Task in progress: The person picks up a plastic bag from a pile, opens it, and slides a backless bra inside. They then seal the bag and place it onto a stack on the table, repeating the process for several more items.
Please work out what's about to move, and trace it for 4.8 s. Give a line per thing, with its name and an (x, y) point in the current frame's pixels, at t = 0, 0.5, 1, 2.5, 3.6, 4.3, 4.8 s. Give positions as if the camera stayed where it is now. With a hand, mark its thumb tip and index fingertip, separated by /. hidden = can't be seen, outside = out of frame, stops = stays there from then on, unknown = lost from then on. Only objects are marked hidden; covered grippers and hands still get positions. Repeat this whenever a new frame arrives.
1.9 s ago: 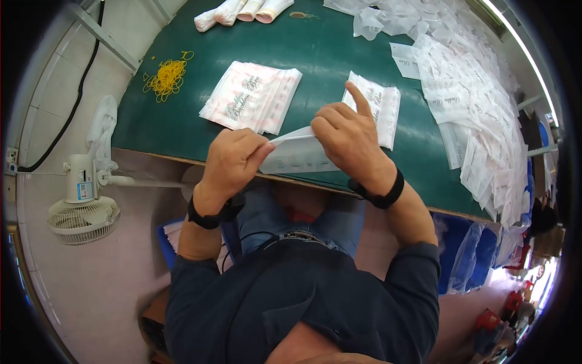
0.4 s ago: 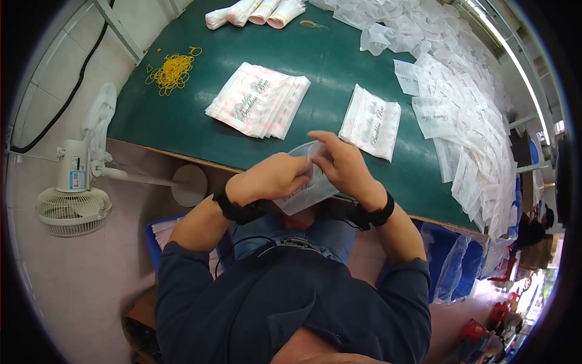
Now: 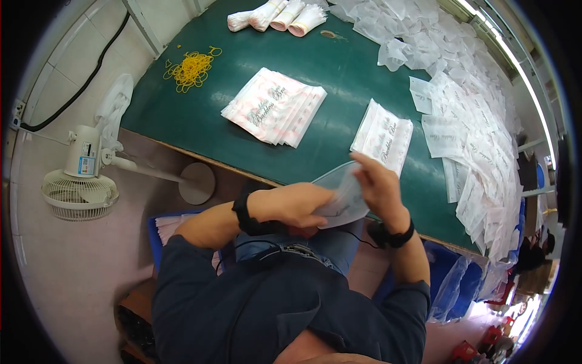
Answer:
frosted printed plastic bag: (342, 196) (472, 156) hidden hidden hidden hidden hidden
frosted printed plastic bag: (266, 106) (267, 103) (320, 171) (323, 220) hidden hidden hidden
frosted printed plastic bag: hidden hidden (269, 103) (269, 103) (269, 103) (266, 102) (312, 158)
left hand: (314, 223)/(318, 213) (243, 109)/(237, 103) (304, 161)/(301, 158) (308, 230)/(313, 227) (238, 114)/(228, 106) (244, 104)/(235, 102) (281, 156)/(276, 151)
right hand: (361, 171)/(360, 155) (465, 174)/(476, 169) (342, 154)/(344, 147) (326, 185)/(322, 182) (401, 182)/(405, 172) (371, 182)/(372, 174) (324, 151)/(336, 148)

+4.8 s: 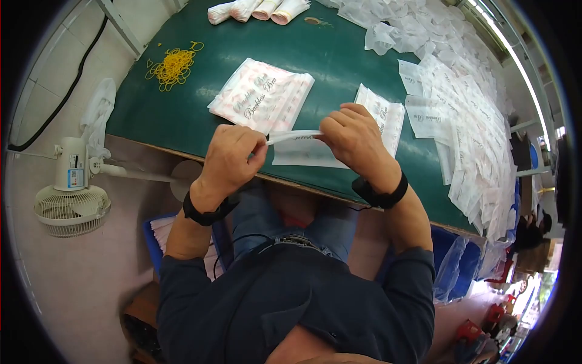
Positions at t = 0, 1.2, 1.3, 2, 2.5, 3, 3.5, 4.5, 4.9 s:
frosted printed plastic bag: (305, 149) (311, 173) (319, 169) (371, 171) hidden hidden hidden hidden hidden
frosted printed plastic bag: (258, 96) (258, 96) (258, 96) (258, 96) (258, 96) (264, 96) (327, 164) (330, 167) (329, 195)
left hand: (272, 149)/(267, 144) (296, 161)/(286, 153) (305, 165)/(299, 153) (316, 162)/(321, 143) (238, 102)/(228, 91) (242, 98)/(233, 96) (300, 154)/(293, 153) (315, 161)/(309, 150) (307, 207)/(308, 201)
right hand: (317, 140)/(329, 136) (345, 160)/(345, 156) (341, 166)/(342, 161) (408, 141)/(407, 143) (442, 159)/(448, 152) (380, 160)/(384, 148) (329, 149)/(335, 144) (344, 164)/(348, 160) (323, 167)/(320, 160)

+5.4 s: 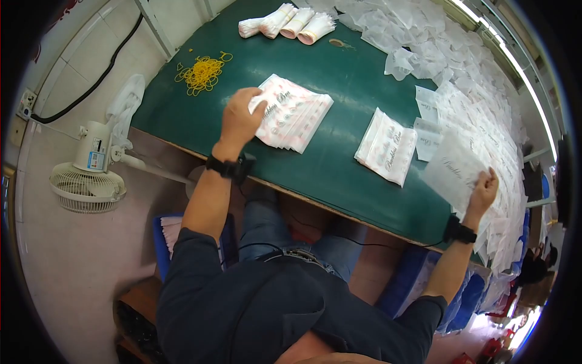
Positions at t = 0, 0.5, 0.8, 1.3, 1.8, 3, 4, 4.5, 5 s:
frosted printed plastic bag: (280, 106) (277, 106) (318, 113) (322, 180) (316, 192) (323, 219) (473, 159) hidden hidden
frosted printed plastic bag: hidden hidden hidden (273, 110) (273, 110) (273, 110) (273, 110) (276, 110) (319, 181)
left hand: (269, 108)/(264, 96) (252, 100)/(248, 97) (283, 121)/(280, 118) (307, 165)/(302, 162) (318, 175)/(304, 171) (303, 249)/(310, 242) (244, 104)/(236, 97) (251, 107)/(246, 104) (294, 164)/(290, 159)
right hand: (479, 173)/(483, 169) (431, 181)/(439, 173) (355, 154)/(361, 138) (342, 171)/(346, 170) (332, 184)/(322, 173) (335, 209)/(328, 204) (466, 178)/(479, 168) (402, 192)/(407, 180) (342, 164)/(343, 160)

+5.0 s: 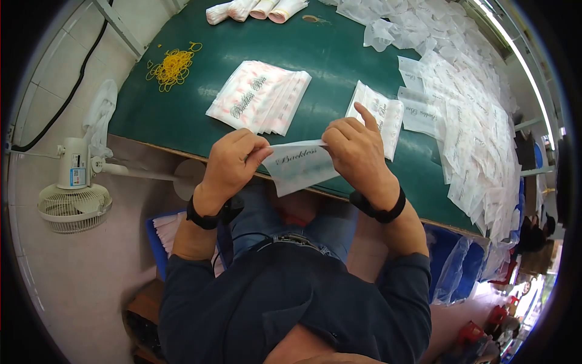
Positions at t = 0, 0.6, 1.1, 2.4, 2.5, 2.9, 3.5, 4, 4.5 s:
frosted printed plastic bag: (301, 166) (296, 171) (294, 184) (310, 199) (318, 197) (478, 140) hidden hidden hidden
frosted printed plastic bag: (247, 96) (247, 96) (247, 96) (247, 96) (247, 96) (247, 96) (246, 98) (245, 102) (291, 155)
left hand: (272, 149)/(267, 145) (293, 158)/(278, 157) (297, 172)/(278, 168) (296, 223)/(305, 214) (302, 219)/(314, 209) (221, 99)/(215, 91) (224, 98)/(220, 93) (225, 101)/(220, 98) (270, 149)/(266, 147)
right hand: (325, 144)/(325, 140) (313, 168)/(298, 157) (309, 170)/(304, 163) (315, 190)/(310, 187) (332, 182)/(331, 178) (484, 153)/(492, 147) (367, 149)/(371, 134) (347, 155)/(348, 140) (311, 142)/(315, 140)

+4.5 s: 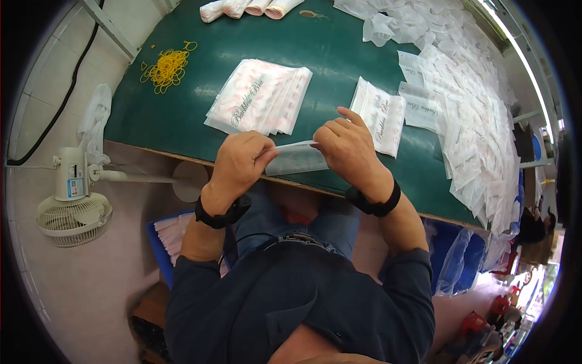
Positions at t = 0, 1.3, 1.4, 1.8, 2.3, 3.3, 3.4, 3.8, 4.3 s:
frosted printed plastic bag: (297, 157) (316, 180) (316, 181) (331, 199) (476, 140) hidden hidden hidden hidden
small stack of printed bags: (378, 116) (378, 116) (378, 116) (378, 116) (378, 116) (378, 116) (378, 116) (363, 116) (361, 113)
frosted printed plastic bag: (419, 106) (419, 106) (419, 106) (419, 106) (419, 106) (419, 106) (419, 106) (419, 106) (445, 95)
left hand: (275, 151)/(271, 150) (303, 182)/(299, 171) (300, 189)/(297, 179) (311, 219)/(320, 207) (293, 153)/(291, 133) (303, 158)/(299, 142) (303, 158)/(299, 142) (304, 160)/(300, 144) (307, 159)/(304, 143)
right hand: (317, 143)/(321, 141) (324, 163)/(326, 159) (325, 161)/(326, 158) (326, 174)/(326, 168) (496, 147)/(494, 148) (457, 177)/(466, 169) (443, 175)/(451, 164) (386, 142)/(392, 119) (435, 112)/(431, 104)

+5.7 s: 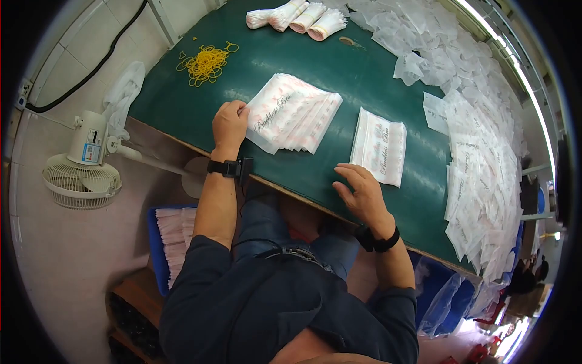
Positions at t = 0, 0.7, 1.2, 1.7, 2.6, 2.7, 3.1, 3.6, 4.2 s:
frosted printed plastic bag: (273, 112) (312, 183) (312, 186) (327, 193) (318, 205) (322, 202) (369, 211) (471, 144) hidden
left hand: (248, 111)/(244, 107) (291, 170)/(289, 165) (306, 175)/(295, 171) (312, 187)/(310, 179) (314, 200)/(320, 195) (312, 220)/(319, 214) (320, 210)/(341, 185) (260, 120)/(248, 106) (256, 106)/(249, 104)
right hand: (336, 187)/(338, 170) (338, 173)/(342, 169) (329, 183)/(329, 176) (340, 191)/(344, 187) (340, 188)/(341, 159) (338, 188)/(337, 162) (404, 178)/(404, 176) (457, 167)/(462, 158) (383, 200)/(387, 188)

